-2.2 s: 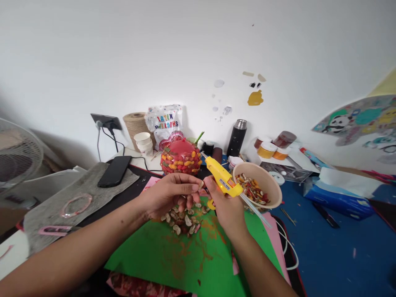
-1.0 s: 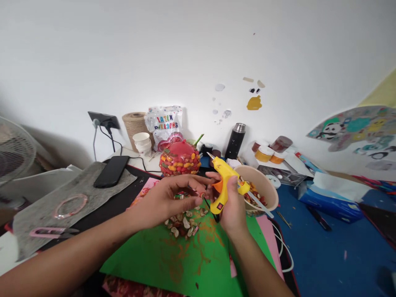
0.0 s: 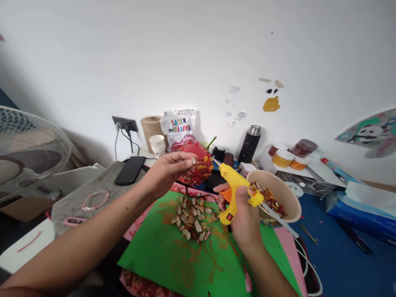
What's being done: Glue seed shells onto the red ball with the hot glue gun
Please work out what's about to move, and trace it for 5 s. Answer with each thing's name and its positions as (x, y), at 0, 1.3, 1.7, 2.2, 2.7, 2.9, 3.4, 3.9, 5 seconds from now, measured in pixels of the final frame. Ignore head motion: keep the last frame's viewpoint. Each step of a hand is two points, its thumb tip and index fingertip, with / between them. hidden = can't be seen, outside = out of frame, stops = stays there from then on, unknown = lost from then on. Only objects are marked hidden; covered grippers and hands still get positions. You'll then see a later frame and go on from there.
yellow hot glue gun: (236, 183) (225, 189) (224, 191) (223, 191) (223, 192) (224, 192) stops
small seed shell: (194, 160) (199, 170) (198, 169) (198, 169) (198, 169) (197, 167) (199, 169) stops
left hand: (195, 162)/(194, 160) (202, 173)/(199, 168) (201, 170)/(197, 167) (202, 172)/(198, 168) (201, 172)/(198, 167) (200, 170)/(197, 165) (202, 172)/(198, 168) stops
right hand: (242, 184)/(216, 193) (220, 191)/(206, 202) (216, 194)/(209, 204) (216, 194)/(208, 206) (214, 194)/(211, 211) (215, 194)/(209, 208) (216, 194)/(211, 209) (217, 193)/(209, 205) (217, 192)/(213, 207)

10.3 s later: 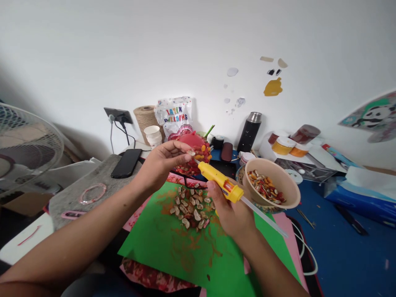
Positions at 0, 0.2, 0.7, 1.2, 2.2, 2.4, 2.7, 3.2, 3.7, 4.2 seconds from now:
small seed shell: (192, 153) (192, 154) (193, 157) (195, 159) stops
left hand: (194, 157)/(189, 152) (194, 156)/(189, 152) (195, 160)/(192, 154) (198, 163)/(194, 157) stops

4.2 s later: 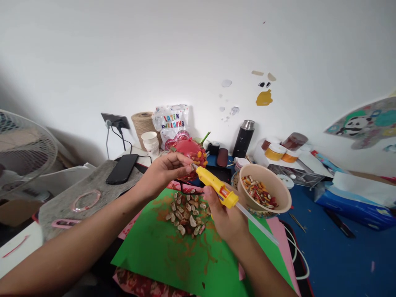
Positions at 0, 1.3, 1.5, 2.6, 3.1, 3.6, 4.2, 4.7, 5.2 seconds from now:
yellow hot glue gun: (215, 185) (229, 180) (238, 176) (233, 178) (228, 178) (225, 180) (220, 182) stops
small seed shell: (192, 167) (159, 131) (168, 139) hidden hidden hidden hidden hidden hidden
left hand: (194, 169)/(191, 166) (160, 133)/(154, 130) (169, 140)/(164, 137) (185, 153)/(187, 154) (185, 153)/(187, 154) (185, 153)/(186, 153) (182, 154)/(185, 154) stops
right hand: (207, 185)/(207, 200) (224, 178)/(212, 193) (236, 172)/(220, 189) (229, 176)/(213, 189) (223, 178)/(209, 187) (217, 180)/(211, 195) (213, 182)/(208, 197) stops

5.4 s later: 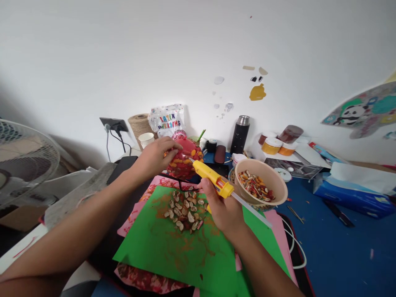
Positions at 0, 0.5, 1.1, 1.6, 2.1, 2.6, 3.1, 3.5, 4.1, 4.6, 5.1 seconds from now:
left hand: (177, 150)/(182, 152) (175, 151)/(179, 152) (167, 144)/(171, 145) (147, 143)/(148, 157) (130, 158)/(119, 186) (176, 199)/(178, 205) (169, 182)/(156, 192) (167, 198)/(170, 200) (163, 204)/(162, 209) (186, 184)/(183, 181) (192, 188)/(192, 187)
right hand: (204, 178)/(201, 194) (202, 179)/(200, 193) (203, 179)/(201, 193) (203, 180)/(200, 193) (207, 177)/(204, 190) (205, 178)/(202, 191) (205, 177)/(201, 191) (203, 179)/(200, 193) (200, 181)/(198, 194) (200, 181)/(197, 189) (196, 180)/(200, 189)

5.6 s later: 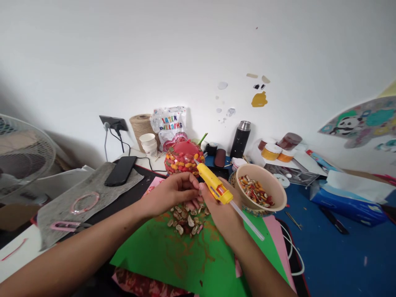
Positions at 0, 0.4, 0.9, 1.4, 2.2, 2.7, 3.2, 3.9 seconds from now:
yellow hot glue gun: (214, 183) (216, 183) (214, 184) (221, 181) (222, 180) (217, 182) (216, 182) (213, 183)
small seed shell: (199, 191) (201, 195) (200, 200) (195, 183) hidden hidden hidden hidden
left hand: (205, 193)/(198, 191) (203, 194)/(199, 192) (203, 199)/(204, 195) (198, 184)/(192, 182) (195, 135)/(189, 134) (190, 135)/(183, 134) (189, 138)/(184, 137) (185, 140)/(187, 138)
right hand: (203, 183)/(206, 196) (204, 182)/(206, 193) (201, 184)/(206, 195) (206, 180)/(205, 188) (208, 179)/(207, 190) (205, 182)/(208, 195) stops

